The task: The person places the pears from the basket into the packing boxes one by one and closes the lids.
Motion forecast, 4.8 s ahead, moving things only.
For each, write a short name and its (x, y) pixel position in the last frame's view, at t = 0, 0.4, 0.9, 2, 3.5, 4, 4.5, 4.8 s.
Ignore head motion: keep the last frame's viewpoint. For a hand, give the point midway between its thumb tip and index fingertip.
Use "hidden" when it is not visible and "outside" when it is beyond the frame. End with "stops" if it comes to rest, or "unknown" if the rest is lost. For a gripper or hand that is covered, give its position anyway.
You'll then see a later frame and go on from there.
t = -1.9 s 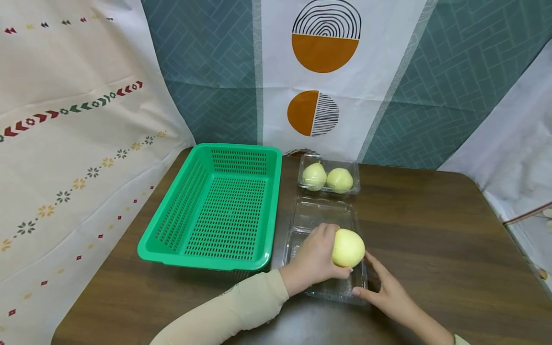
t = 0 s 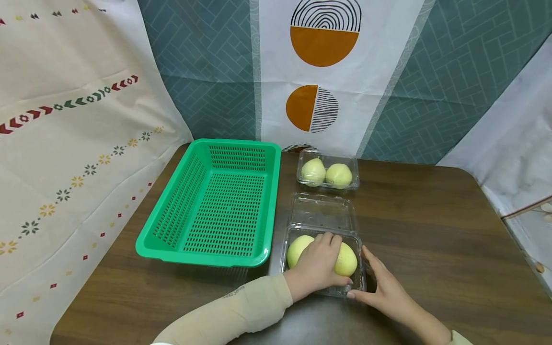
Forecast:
yellow-green pear: (303, 253) (309, 253) (306, 255) (312, 260) stops
clear plastic clamshell box: (323, 245) (323, 245) (323, 245) (326, 246) (331, 249) stops
left hand: (344, 263) (335, 248) (304, 229) (291, 220) (294, 225) (295, 224) (297, 219) (296, 215)
right hand: (354, 268) (354, 268) (358, 254) (352, 236) (358, 243) (358, 241) (361, 234) (363, 232)

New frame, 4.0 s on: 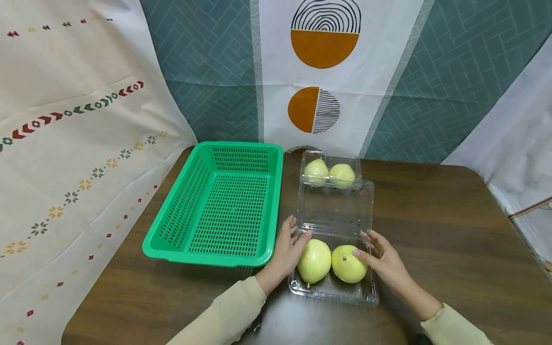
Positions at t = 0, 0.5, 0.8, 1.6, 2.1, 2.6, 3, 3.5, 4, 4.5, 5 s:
clear plastic clamshell box: (335, 247) (336, 247) (337, 249) (337, 258) (336, 260) (336, 263) (334, 266) (335, 266) (334, 263) (334, 258) (333, 256)
left hand: (298, 224) (299, 219) (298, 215) (293, 220) (295, 221) (291, 224) (291, 234) (290, 259) (291, 266) stops
right hand: (360, 241) (363, 234) (365, 231) (380, 231) (386, 233) (386, 235) (386, 246) (384, 262) (378, 272) (373, 264) (371, 264)

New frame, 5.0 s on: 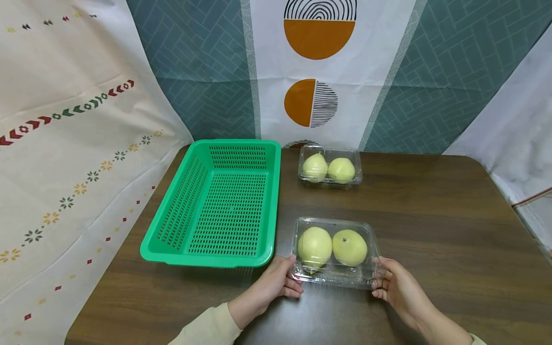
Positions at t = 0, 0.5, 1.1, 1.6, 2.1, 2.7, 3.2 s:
right hand: (374, 260) (372, 263) (372, 271) (369, 278) (368, 276) (366, 270) (366, 267)

